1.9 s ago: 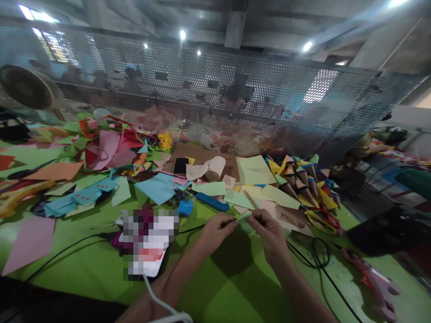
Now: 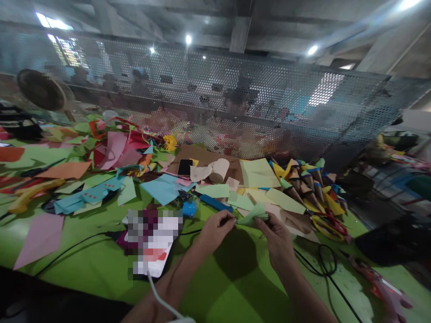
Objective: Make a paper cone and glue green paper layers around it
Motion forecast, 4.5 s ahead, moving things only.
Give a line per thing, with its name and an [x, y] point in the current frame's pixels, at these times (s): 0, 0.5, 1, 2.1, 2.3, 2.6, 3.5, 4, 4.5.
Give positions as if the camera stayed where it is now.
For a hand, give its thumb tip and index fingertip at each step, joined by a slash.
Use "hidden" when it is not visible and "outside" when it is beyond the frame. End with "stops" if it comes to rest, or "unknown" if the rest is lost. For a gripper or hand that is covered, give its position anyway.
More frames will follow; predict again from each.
light green paper cone: [254, 215] [255, 216] [255, 217] [254, 216] [254, 216] [255, 216] [245, 223] [242, 223] [238, 220]
left hand: [235, 220]/[235, 224] [237, 222]/[238, 223] [238, 223]/[239, 226] [238, 223]/[238, 221] [239, 223]/[238, 222] [239, 221]/[238, 219] [238, 226]/[239, 221] [239, 225]/[240, 224] [236, 219]/[236, 211]
right hand: [255, 217]/[254, 212] [256, 217]/[255, 212] [257, 216]/[255, 212] [254, 218]/[253, 215] [254, 218]/[254, 215] [255, 219]/[255, 216] [246, 227]/[246, 220] [242, 230]/[244, 233] [243, 231]/[244, 219]

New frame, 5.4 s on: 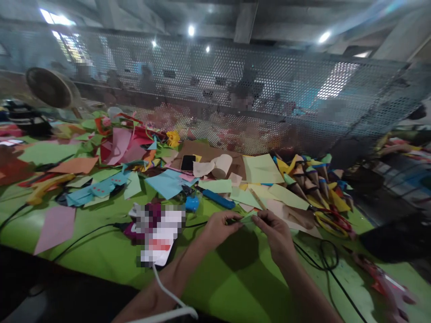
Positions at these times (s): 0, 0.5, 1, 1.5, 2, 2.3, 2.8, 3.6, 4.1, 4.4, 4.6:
left hand: [243, 224]/[246, 221] [243, 226]/[245, 222] [242, 226]/[245, 223] [239, 218]/[239, 216] [241, 221]/[242, 217] [240, 217]/[240, 215] [232, 213]/[234, 213] [240, 231]/[241, 228] unknown
right hand: [253, 216]/[255, 219] [253, 215]/[254, 221] [252, 216]/[255, 221] [250, 217]/[252, 220] [250, 217]/[252, 217] [246, 219]/[247, 215] [255, 219]/[253, 212] [225, 227]/[222, 222] [182, 253]/[171, 251] [214, 233]/[208, 226] [241, 225]/[239, 213]

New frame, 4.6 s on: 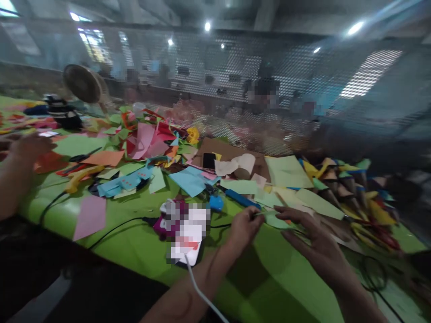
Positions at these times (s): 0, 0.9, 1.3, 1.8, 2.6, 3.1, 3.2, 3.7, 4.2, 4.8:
light green paper cone: hidden [287, 219] [284, 220] [282, 218] [283, 219] [277, 217] [279, 217] [285, 215] [283, 215] [282, 218]
right hand: [281, 231]/[276, 218] [287, 218]/[283, 219] [292, 217]/[292, 220] [296, 216]/[289, 217] [288, 220]/[286, 219] [288, 225]/[287, 217] [286, 226]/[285, 216] [291, 219]/[291, 223] [288, 221]/[290, 223] [290, 220]/[295, 226]

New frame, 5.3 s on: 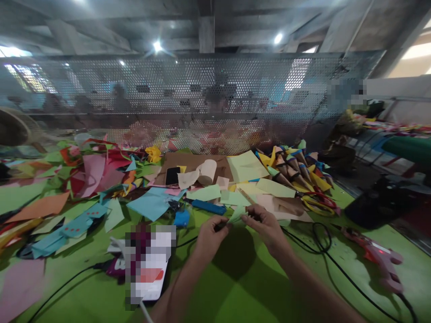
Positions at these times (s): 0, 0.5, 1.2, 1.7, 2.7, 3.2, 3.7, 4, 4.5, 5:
light green paper cone: [237, 215] [238, 218] [237, 221] [236, 220] [228, 219] [223, 220] [213, 224] [221, 237] [221, 233] [221, 233]
left hand: [229, 226]/[231, 224] [232, 224]/[233, 227] [231, 226]/[233, 226] [230, 223]/[230, 225] [228, 221]/[230, 220] [228, 223]/[228, 216] [224, 230]/[228, 217] [229, 237]/[233, 228] [225, 237]/[231, 232] [228, 238]/[230, 239]
right hand: [241, 215]/[246, 217] [242, 214]/[246, 218] [243, 213]/[248, 219] [246, 209]/[245, 212] [238, 217]/[240, 215] [239, 216]/[237, 211] [234, 195]/[237, 193] [209, 196]/[210, 193] [208, 208]/[201, 201] [215, 195]/[211, 188]

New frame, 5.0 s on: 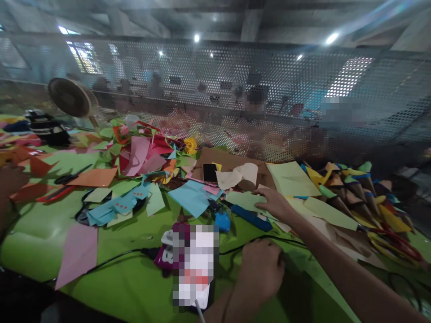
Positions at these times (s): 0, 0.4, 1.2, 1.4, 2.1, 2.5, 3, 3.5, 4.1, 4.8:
light green paper strip: [245, 201] [245, 186] [229, 200] stops
small brown paper piece: hidden [256, 207] [272, 202] [271, 215] [280, 224] [284, 226] [293, 222] [292, 220] [299, 221] [301, 219]
left hand: [282, 260]/[280, 262] [281, 263]/[282, 263] [271, 239]/[270, 216] [269, 232]/[262, 206] [292, 238]/[279, 218] [294, 238]/[278, 222] [304, 233]/[296, 229] [294, 231]/[289, 230] [296, 232]/[293, 233] [291, 232]/[290, 236]
right hand: [257, 204]/[252, 195] [257, 186]/[256, 185] [280, 205]/[284, 206] [277, 222]/[282, 226] [284, 231]/[282, 209] [286, 229]/[282, 209] [299, 223]/[294, 205] [294, 223]/[294, 207] [302, 219]/[305, 205] [307, 218]/[310, 203]

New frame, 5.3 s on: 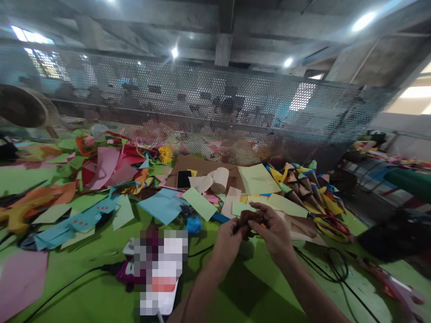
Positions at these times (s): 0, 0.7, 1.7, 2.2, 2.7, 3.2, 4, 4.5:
small brown paper piece: [250, 221] [216, 203] [227, 208] [231, 209] [236, 211] [243, 217] [236, 214] [236, 214]
scissors with red and yellow handles: [328, 225] [328, 225] hidden hidden hidden [261, 219] [288, 232] hidden
left hand: [251, 226]/[250, 229] [221, 205]/[220, 212] [232, 212]/[229, 213] [234, 212]/[234, 211] [238, 214]/[237, 219] [244, 220]/[243, 220] [236, 214]/[235, 216] [236, 213]/[235, 217]
right hand: [249, 220]/[252, 205] [257, 203]/[256, 200] unknown

